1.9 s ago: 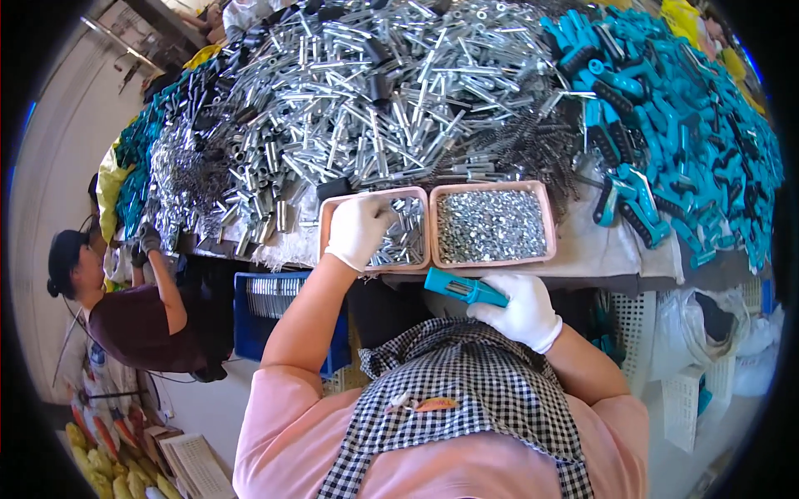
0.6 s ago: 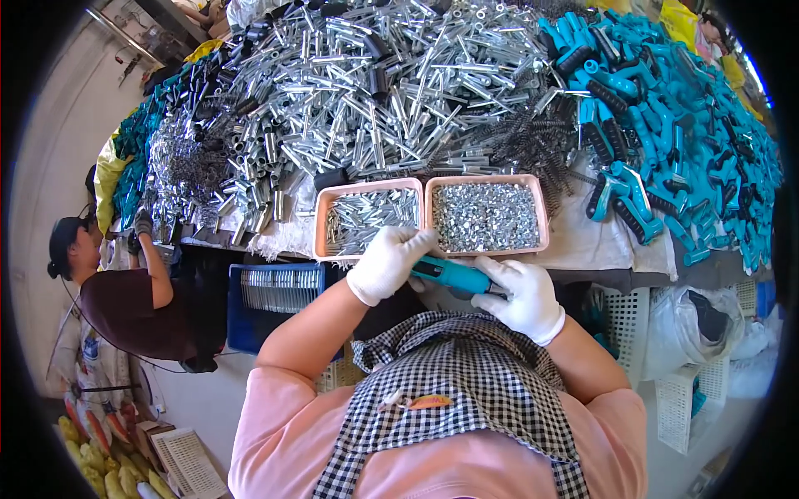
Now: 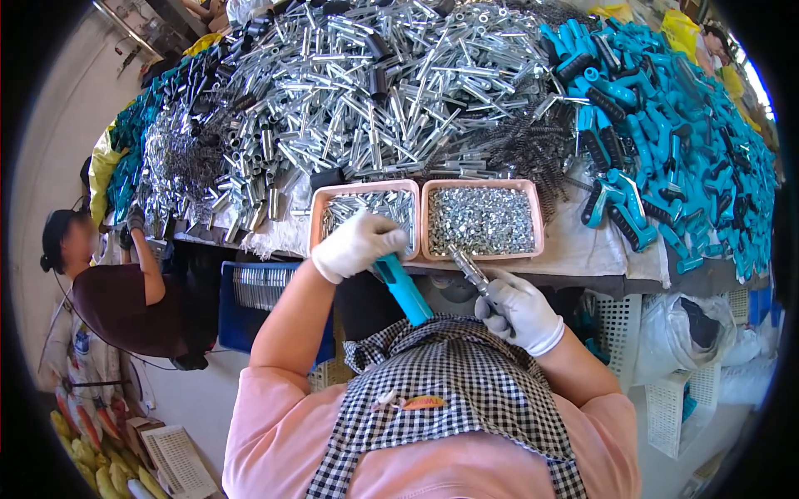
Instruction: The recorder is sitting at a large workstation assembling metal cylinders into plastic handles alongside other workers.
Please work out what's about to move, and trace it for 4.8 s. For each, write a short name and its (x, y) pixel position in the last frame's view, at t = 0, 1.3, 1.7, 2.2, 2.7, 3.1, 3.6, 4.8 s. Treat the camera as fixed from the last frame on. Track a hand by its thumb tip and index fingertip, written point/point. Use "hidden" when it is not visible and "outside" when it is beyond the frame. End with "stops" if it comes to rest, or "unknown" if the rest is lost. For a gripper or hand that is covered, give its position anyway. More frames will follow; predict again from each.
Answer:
teal plastic sleeve: (402, 288) (446, 311) (441, 315) (442, 314) (439, 311) (435, 318) (436, 315) (403, 278)
metal cylinder assembly: (473, 274) (473, 294) (471, 295) (468, 290) (460, 289) (461, 295) (465, 292) (467, 301)
left hand: (408, 237)/(398, 254) (450, 254)/(444, 258) (449, 259)/(440, 263) (449, 259)/(443, 261) (438, 254)/(436, 259) (437, 259)/(433, 265) (446, 258)/(441, 263) (367, 234)/(377, 253)
right hand: (488, 286)/(473, 280) (493, 299)/(466, 284) (491, 311)/(464, 288) (485, 313)/(463, 285) (475, 310)/(453, 282) (475, 313)/(455, 285) (483, 312)/(461, 288) (479, 320)/(480, 298)

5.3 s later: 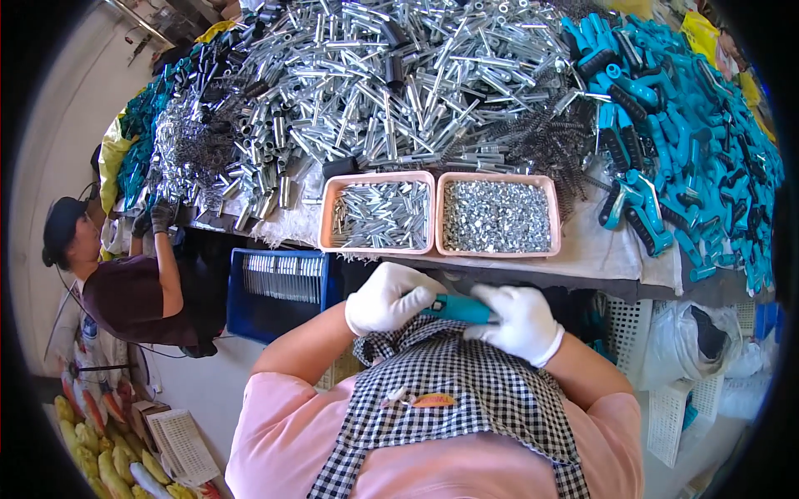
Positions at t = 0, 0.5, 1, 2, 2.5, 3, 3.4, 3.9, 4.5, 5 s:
teal plastic sleeve: (457, 308) (462, 286) (470, 285) (498, 298) (523, 264) (541, 253) (520, 257) (520, 276) (529, 299) (532, 301)
left hand: (437, 293)/(439, 295) (422, 226)/(415, 212) (442, 250)/(443, 242) (481, 309)/(481, 275) (505, 222)/(500, 208) (485, 232)/(483, 229) (485, 223)/(481, 220) (498, 269)/(496, 253) (499, 306)/(519, 276) (503, 303)/(515, 284)
right hand: (469, 337)/(475, 294) (465, 316)/(477, 292) (478, 308)/(494, 289) (494, 312)/(495, 283) (535, 293)/(535, 255) (549, 290)/(549, 261) (525, 296)/(535, 264) (515, 296)/(523, 260) (529, 317)/(524, 278) (537, 324)/(525, 282)

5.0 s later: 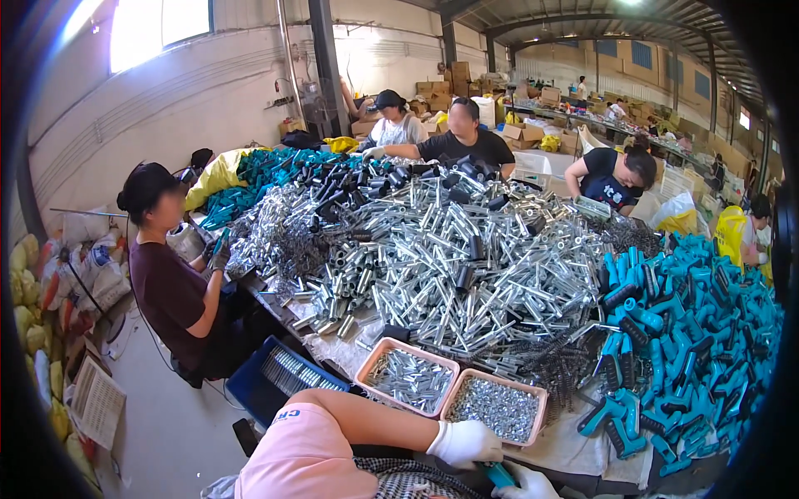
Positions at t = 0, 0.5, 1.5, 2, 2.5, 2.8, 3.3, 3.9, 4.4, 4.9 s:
teal plastic sleeve: (499, 475) (524, 449) (495, 457) (493, 455) (470, 471) (460, 469) (502, 397) (481, 418) (466, 437) (500, 447)
metal cylinder assembly: hidden hidden (501, 489) (499, 493) hidden hidden hidden hidden (477, 487) (500, 497)
black plastic sleeve: (396, 333) (396, 333) (396, 333) (396, 333) (396, 333) (396, 333) (400, 331) (406, 329) (435, 353) (469, 366)
left hand: (475, 471)/(490, 459) (495, 421)/(495, 414) (492, 449)/(499, 439) (484, 456)/(493, 442) (447, 473)/(456, 456) (442, 473)/(453, 457) (412, 352)/(398, 331) (391, 329)/(400, 314) (414, 355)/(436, 330) (446, 350)/(467, 366)
right hand: (496, 492)/(499, 461) (515, 476)/(533, 443) (502, 461)/(491, 443) (493, 474)/(489, 448) (468, 487)/(473, 464) (450, 487)/(464, 450) (517, 416)/(498, 412) (501, 437)/(478, 428) (492, 460)/(459, 438) (519, 472)/(491, 448)

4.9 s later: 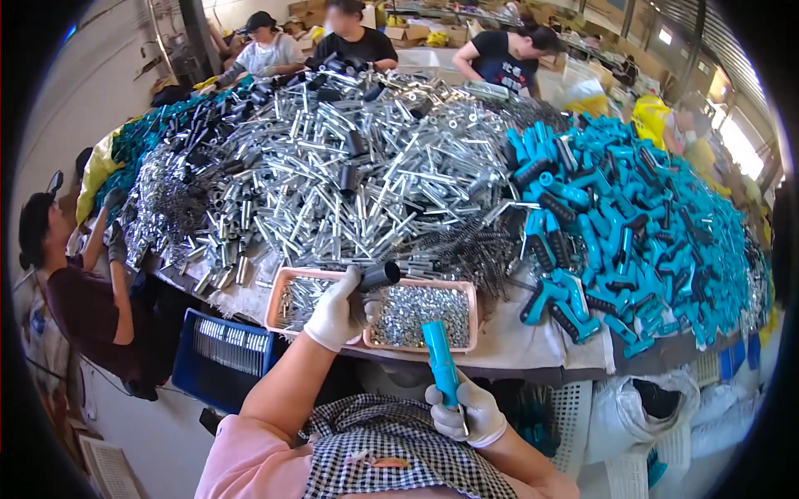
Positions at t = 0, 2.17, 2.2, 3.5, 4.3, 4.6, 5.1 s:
teal plastic sleeve: (441, 362) (433, 385) (432, 383) hidden hidden hidden hidden
black plastic sleeve: (378, 276) (419, 388) (419, 386) (390, 418) (417, 376) (397, 410) (404, 378)
teal and black pistol-grip handle: (539, 299) (539, 299) (539, 299) (443, 414) (465, 384) (448, 400) (450, 392)
left hand: (346, 265)/(376, 277) (421, 409)/(415, 385) (422, 407)/(415, 382) (374, 438)/(386, 420) (393, 376)/(396, 362) (385, 427)/(390, 415) (382, 383)/(382, 362)
right hand: (472, 387)/(432, 365) (473, 369)/(485, 327) (484, 354)/(501, 313) (440, 427)/(419, 424) (452, 406)/(449, 382) (431, 420)/(421, 414) (434, 397)/(425, 384)

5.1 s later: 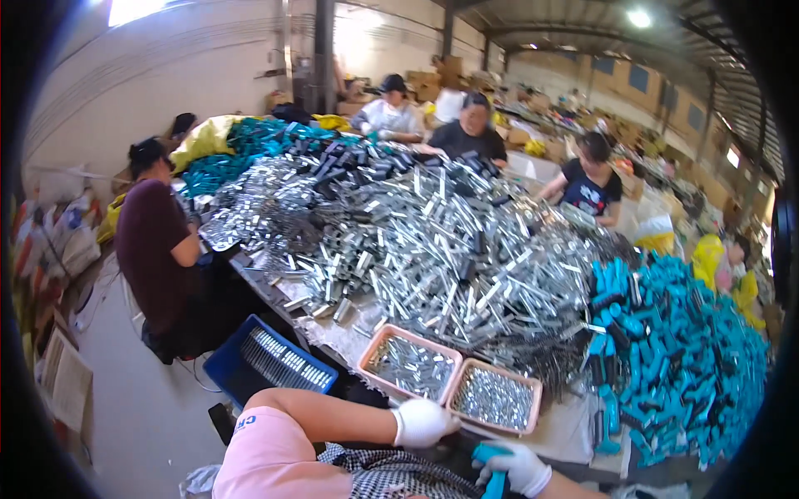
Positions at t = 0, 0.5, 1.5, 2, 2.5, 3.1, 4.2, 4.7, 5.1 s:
metal cylinder assembly: hidden hidden hidden hidden hidden hidden (443, 405) (446, 421) (447, 439)
black plastic sleeve: (462, 442) (445, 416) (433, 420) (440, 447) (438, 448) (442, 456) hidden hidden hidden
teal and black pistol-grip handle: (494, 462) (487, 448) (481, 429) (491, 450) (475, 454) (483, 466) (412, 429) hidden hidden
left hand: (437, 443)/(443, 426) (435, 410)/(448, 400) (422, 426)/(421, 416) (425, 449)/(429, 438) (425, 453)/(430, 443) (427, 464)/(433, 453) (430, 421)/(426, 424) (447, 423)/(451, 428) (450, 443)/(460, 441)
right hand: (487, 461)/(476, 450) (495, 438)/(449, 439) (487, 456)/(498, 412) (525, 405)/(519, 385) (495, 455)/(488, 423) (477, 483)/(482, 440) (574, 390)/(580, 381) (567, 384)/(566, 382) (570, 385)/(572, 380)

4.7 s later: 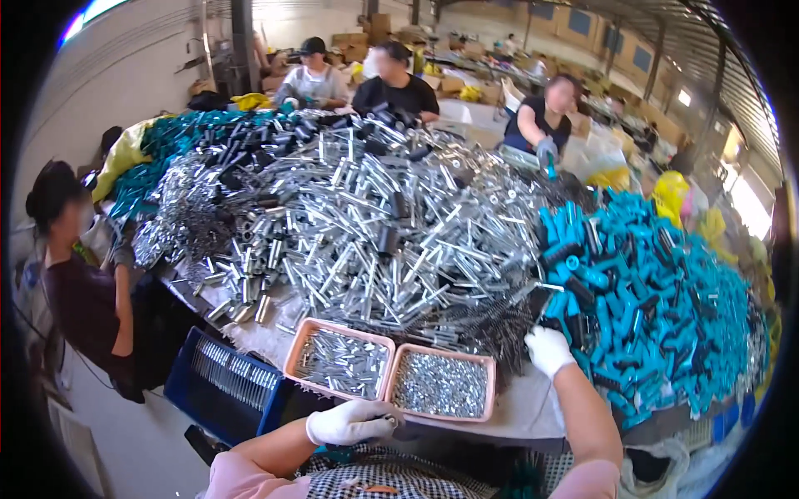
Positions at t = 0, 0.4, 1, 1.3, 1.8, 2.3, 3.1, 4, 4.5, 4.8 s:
metal cylinder assembly: (390, 422) (393, 444) (415, 454) (418, 453) (413, 454) (407, 443) hidden (415, 453) (395, 458) (419, 453)
left hand: (390, 426)/(398, 427) (396, 449)/(409, 443) (412, 464)/(415, 448) (413, 466)/(415, 451) (408, 464)/(413, 448) (403, 457)/(407, 441) (425, 407)/(421, 413) (413, 469)/(413, 454) (393, 472)/(401, 462) (401, 462)/(391, 448)
right hand: (531, 347)/(530, 345) (534, 350)/(535, 344) (425, 462)/(412, 451) (413, 466)/(422, 449) (413, 464)/(418, 445) (320, 259)/(326, 160) (324, 463)/(316, 413) (417, 464)/(430, 449) (417, 472)/(420, 463) (419, 441)/(422, 457)

